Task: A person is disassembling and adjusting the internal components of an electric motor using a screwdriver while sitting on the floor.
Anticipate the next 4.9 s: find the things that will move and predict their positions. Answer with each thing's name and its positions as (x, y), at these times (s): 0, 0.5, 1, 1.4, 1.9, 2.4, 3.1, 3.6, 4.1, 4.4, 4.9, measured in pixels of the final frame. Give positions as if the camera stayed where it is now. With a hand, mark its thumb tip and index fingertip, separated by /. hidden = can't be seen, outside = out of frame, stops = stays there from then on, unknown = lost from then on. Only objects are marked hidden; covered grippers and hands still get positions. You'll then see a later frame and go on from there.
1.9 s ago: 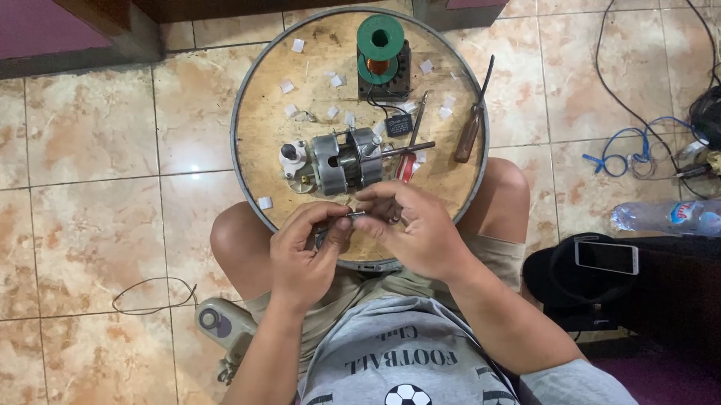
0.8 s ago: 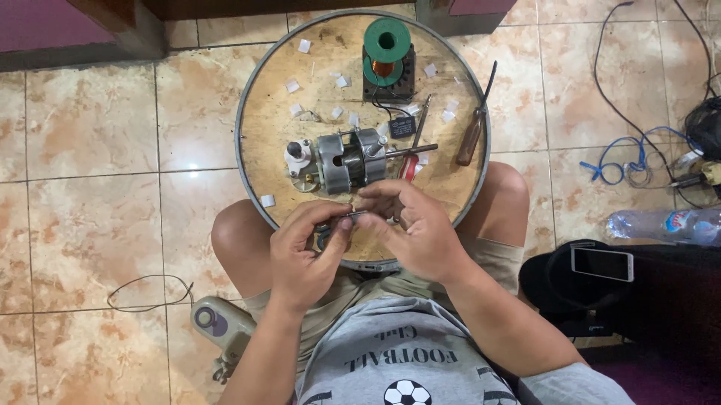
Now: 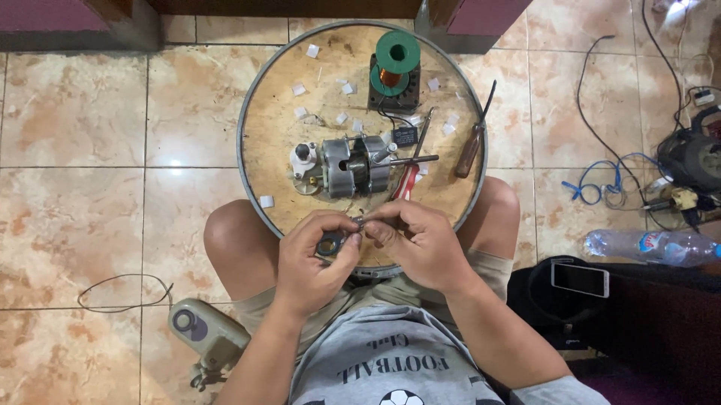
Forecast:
small metal bolt: (359, 223) (361, 225) (362, 223) (356, 221) (365, 218) (369, 222) (369, 221) (364, 219) (347, 196) (347, 192) (356, 189)
left hand: (355, 234)/(352, 226) (352, 236)/(352, 232) (357, 233)/(354, 232) (352, 229)/(343, 223) (365, 221)/(368, 206) (353, 216)/(362, 238) (367, 228)/(371, 212) (371, 224)/(361, 207) (337, 197)/(335, 197) (341, 193)/(338, 190) (345, 189)/(344, 184)
right hand: (375, 224)/(369, 224) (366, 238)/(362, 226) (370, 231)/(369, 220) (364, 226)/(363, 215) (374, 223)/(369, 215) (376, 233)/(382, 221) (384, 224)/(386, 216) (376, 219)/(380, 212) (395, 193)/(397, 184) (395, 192)/(398, 183) (385, 188)/(385, 180)

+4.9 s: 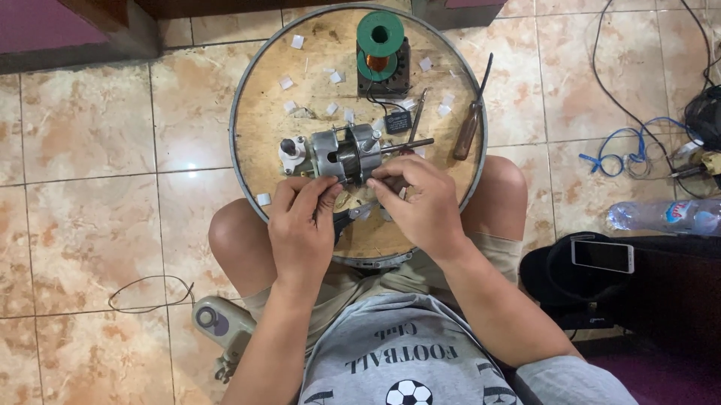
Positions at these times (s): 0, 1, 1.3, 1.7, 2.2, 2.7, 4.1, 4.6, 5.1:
small metal bolt: (344, 181) (359, 176) (359, 177) (357, 176) (351, 169) (343, 164) (352, 166) (351, 164) (346, 163)
left hand: (333, 182)/(332, 177) (345, 184)/(354, 173) (347, 181)/(353, 174) (346, 181)/(353, 172) (341, 173)/(338, 163) (338, 165)/(331, 156) (338, 169)/(350, 162) (338, 170)/(350, 163) (333, 170)/(343, 162)
right hand: (375, 178)/(374, 170) (365, 184)/(364, 174) (364, 185)/(366, 176) (364, 187)/(365, 176) (369, 171)/(368, 162) (355, 164)/(355, 160) (358, 165)/(358, 164) (356, 167)/(356, 165) (353, 167)/(351, 164)

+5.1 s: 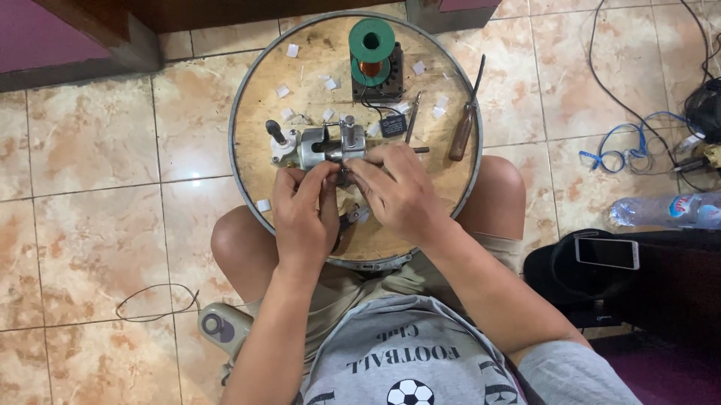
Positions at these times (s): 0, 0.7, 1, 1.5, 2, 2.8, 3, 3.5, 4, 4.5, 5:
right hand: (348, 170)/(346, 167) (342, 172)/(344, 170) (344, 171)/(340, 167) (343, 166)/(341, 153) (349, 160)/(347, 156) (356, 177)/(337, 167) stops

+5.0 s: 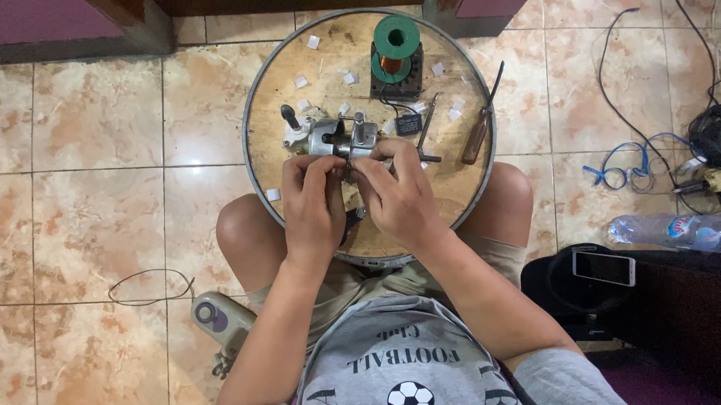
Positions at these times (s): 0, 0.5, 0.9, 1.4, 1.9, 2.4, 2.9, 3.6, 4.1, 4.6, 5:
red-handled screwdriver: (425, 134) (425, 134) (425, 134) (425, 134) (425, 134) (425, 134) (425, 134) (425, 134) (425, 151) (451, 121) (409, 142)
small metal bolt: (348, 162) (350, 162) (350, 164) (357, 166) (358, 163) (359, 162) (334, 161) (327, 167) (324, 165) (329, 165) hidden
left hand: (334, 166)/(343, 161) (342, 171)/(350, 161) (342, 174)/(338, 159) (346, 168)/(345, 168) (344, 163)/(346, 161) (349, 170)/(344, 162) (351, 171)/(320, 159) (341, 174)/(313, 163) (336, 173)/(311, 162) (342, 172)/(317, 160) (351, 182)/(319, 166)
right hand: (354, 166)/(352, 162) (356, 164)/(353, 160) (367, 161)/(364, 156) (370, 162)/(372, 160) (368, 161)/(374, 155) (371, 165)/(370, 156) (415, 160)/(402, 141) (414, 177)/(399, 157) (438, 168)/(413, 157) (440, 156)/(453, 146) (392, 192)/(399, 174)

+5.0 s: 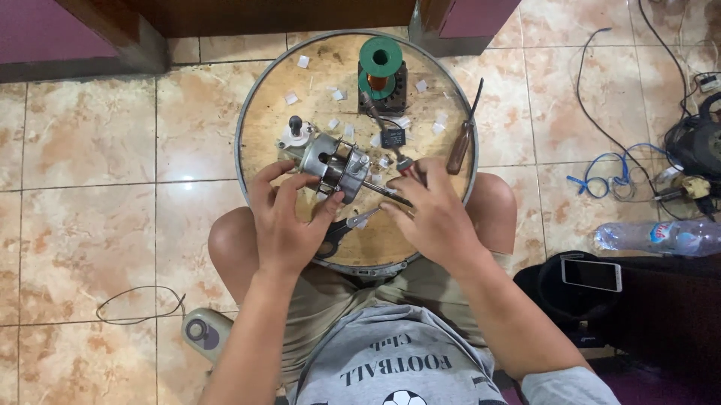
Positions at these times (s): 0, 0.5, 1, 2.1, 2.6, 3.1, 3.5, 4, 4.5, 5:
silver electric fan motor: (333, 166) (332, 168) (321, 169) (325, 174) (312, 160) (315, 153) (318, 152) (317, 148) stops
red-handled screwdriver: (397, 154) (391, 149) (418, 130) (413, 145) (364, 143) (370, 136) (390, 157) (358, 161) (372, 146) (365, 161)
left hand: (345, 194)/(314, 178) (313, 168)/(282, 132) (272, 161)/(274, 152) (292, 204)/(286, 201) (321, 201)/(309, 211) (340, 194)/(320, 188) (312, 174)/(268, 156) (346, 173)/(292, 112) (355, 164)/(298, 107) (362, 169)/(312, 109)
right hand: (385, 203)/(391, 185) (392, 183)/(393, 183) (392, 168)/(400, 151) (392, 175)/(390, 170) (340, 188)/(343, 159) (365, 168)/(351, 150) (392, 190)/(403, 149) (335, 212)/(365, 146) (352, 195)/(375, 134) (349, 206)/(371, 150)

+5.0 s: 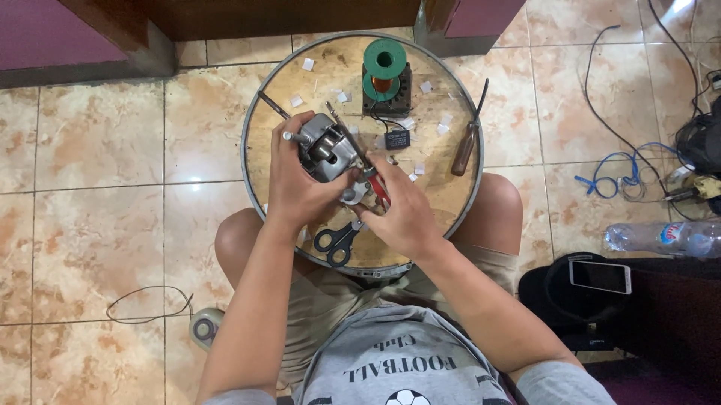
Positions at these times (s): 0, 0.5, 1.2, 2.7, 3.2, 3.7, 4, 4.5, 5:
red-handled screwdriver: (365, 164) (370, 170) (368, 188) (384, 194) (382, 197) stops
left hand: (363, 172)/(313, 114) (357, 180)/(309, 117) (365, 190)/(320, 125) (354, 170)/(311, 125) stops
right hand: (351, 209)/(371, 153) (362, 209)/(379, 157) (370, 216)/(370, 180) (392, 218)/(394, 191) (389, 218)/(392, 192) stops

